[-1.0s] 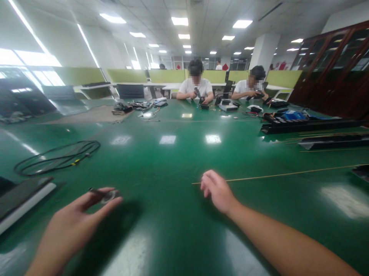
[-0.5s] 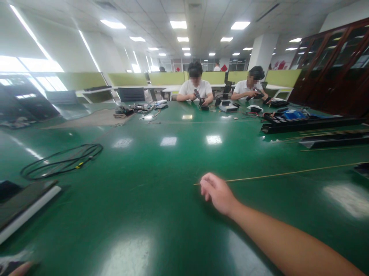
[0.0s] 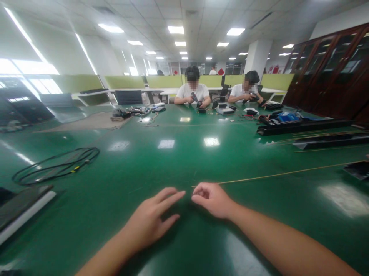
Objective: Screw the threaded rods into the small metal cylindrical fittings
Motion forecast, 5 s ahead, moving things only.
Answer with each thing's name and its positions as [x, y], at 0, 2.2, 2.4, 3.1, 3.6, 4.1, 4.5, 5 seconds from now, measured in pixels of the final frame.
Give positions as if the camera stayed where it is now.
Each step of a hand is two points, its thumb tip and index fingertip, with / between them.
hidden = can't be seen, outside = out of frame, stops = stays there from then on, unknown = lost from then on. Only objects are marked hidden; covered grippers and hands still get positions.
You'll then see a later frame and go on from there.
metal cylindrical fitting with threaded rod: hidden [111, 211] [179, 194] [192, 190] [192, 194] [194, 186] [191, 189] [192, 188]
left hand: [173, 214]/[183, 197] [134, 210]/[132, 199] [183, 200]/[185, 188] [197, 195]/[198, 184] [198, 197]/[199, 188] [199, 191]/[201, 180] [194, 191]/[192, 185] [196, 193]/[195, 186]
right hand: [193, 198]/[194, 198] [192, 207]/[191, 208] [195, 201]/[194, 197] [197, 201]/[195, 197] [198, 203]/[196, 200] [197, 199]/[192, 193] [200, 203]/[196, 198] [204, 195]/[197, 187]

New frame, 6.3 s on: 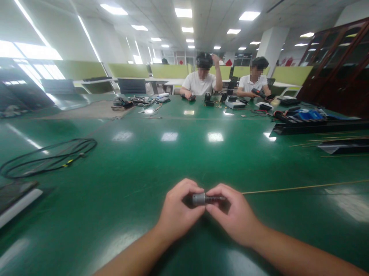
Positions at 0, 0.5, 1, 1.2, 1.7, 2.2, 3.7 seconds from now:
metal cylindrical fitting with threaded rod: [204, 199] [203, 200] [203, 199] [202, 200] [202, 199] [200, 198] [195, 192]
left hand: [205, 203]/[203, 196] [204, 203]/[203, 196] [203, 202]/[202, 196] [203, 202]/[202, 196] [203, 202]/[201, 195] [204, 201]/[199, 195] [200, 197]/[194, 189]
right hand: [210, 206]/[207, 201] [210, 203]/[207, 201] [209, 204]/[207, 201] [209, 204]/[207, 201] [208, 205]/[208, 201] [207, 203]/[208, 202] [211, 195]/[211, 196]

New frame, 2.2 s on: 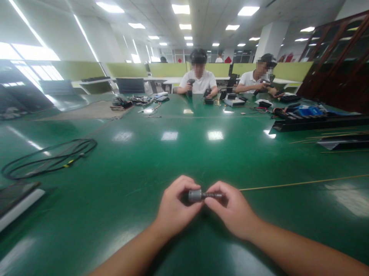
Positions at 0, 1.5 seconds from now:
metal cylindrical fitting with threaded rod: [200, 195] [194, 190]
left hand: [203, 199]/[199, 192] [199, 195]/[193, 186]
right hand: [207, 200]/[208, 200] [211, 193]/[211, 193]

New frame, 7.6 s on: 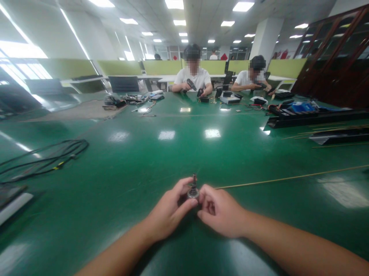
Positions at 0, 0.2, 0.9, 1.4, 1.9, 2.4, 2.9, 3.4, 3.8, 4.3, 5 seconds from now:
metal cylindrical fitting with threaded rod: [193, 191] [194, 193] [192, 196] [194, 199] stops
left hand: [195, 199]/[197, 180] [196, 201]/[197, 182] [195, 204]/[195, 191] [197, 203]/[195, 194] [195, 204]/[197, 196] [195, 204]/[193, 200] [194, 206]/[194, 200] [196, 206]/[194, 201] [195, 206]/[193, 201] [196, 206]/[195, 201] [194, 204]/[192, 199]
right hand: [202, 215]/[200, 208] [202, 215]/[200, 209] [203, 213]/[198, 203] [205, 206]/[200, 193] [204, 208]/[200, 199] [202, 208]/[200, 200] [202, 208]/[199, 201] [201, 208]/[198, 202] [201, 208]/[198, 203] [201, 205]/[198, 203] [201, 204]/[199, 202]

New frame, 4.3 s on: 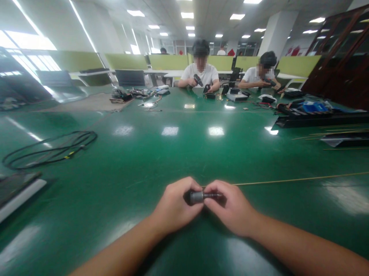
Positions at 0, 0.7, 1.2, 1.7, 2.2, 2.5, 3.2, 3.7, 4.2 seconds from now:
metal cylindrical fitting with threaded rod: [201, 197] [200, 195] [200, 194] [199, 193] [199, 192] [198, 190] [196, 189] [194, 187] [192, 185]
left hand: [203, 200]/[201, 195] [200, 198]/[198, 193] [200, 198]/[199, 194] [200, 197]/[198, 193] [201, 195]/[198, 191] [201, 194]/[197, 189] [198, 193]/[195, 188] [197, 192]/[193, 186] [195, 189]/[191, 183]
right hand: [208, 200]/[205, 198] [207, 199]/[206, 197] [207, 198]/[207, 197] [208, 198]/[208, 196] [207, 196]/[207, 194] [207, 195]/[208, 194] [208, 194]/[209, 194] [208, 192]/[210, 194] [210, 189]/[210, 189]

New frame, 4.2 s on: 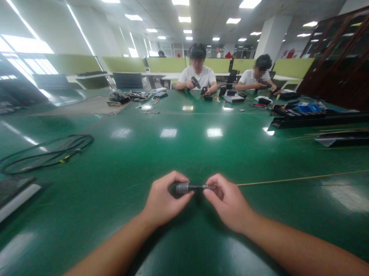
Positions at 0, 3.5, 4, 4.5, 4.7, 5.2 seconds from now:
metal cylindrical fitting with threaded rod: [188, 188] hidden hidden hidden [191, 199] [191, 191]
right hand: [206, 191]/[206, 191] [200, 212]/[193, 209] [200, 213]/[194, 210] [201, 209]/[193, 202] [203, 203]/[201, 194] [203, 201]/[203, 193]

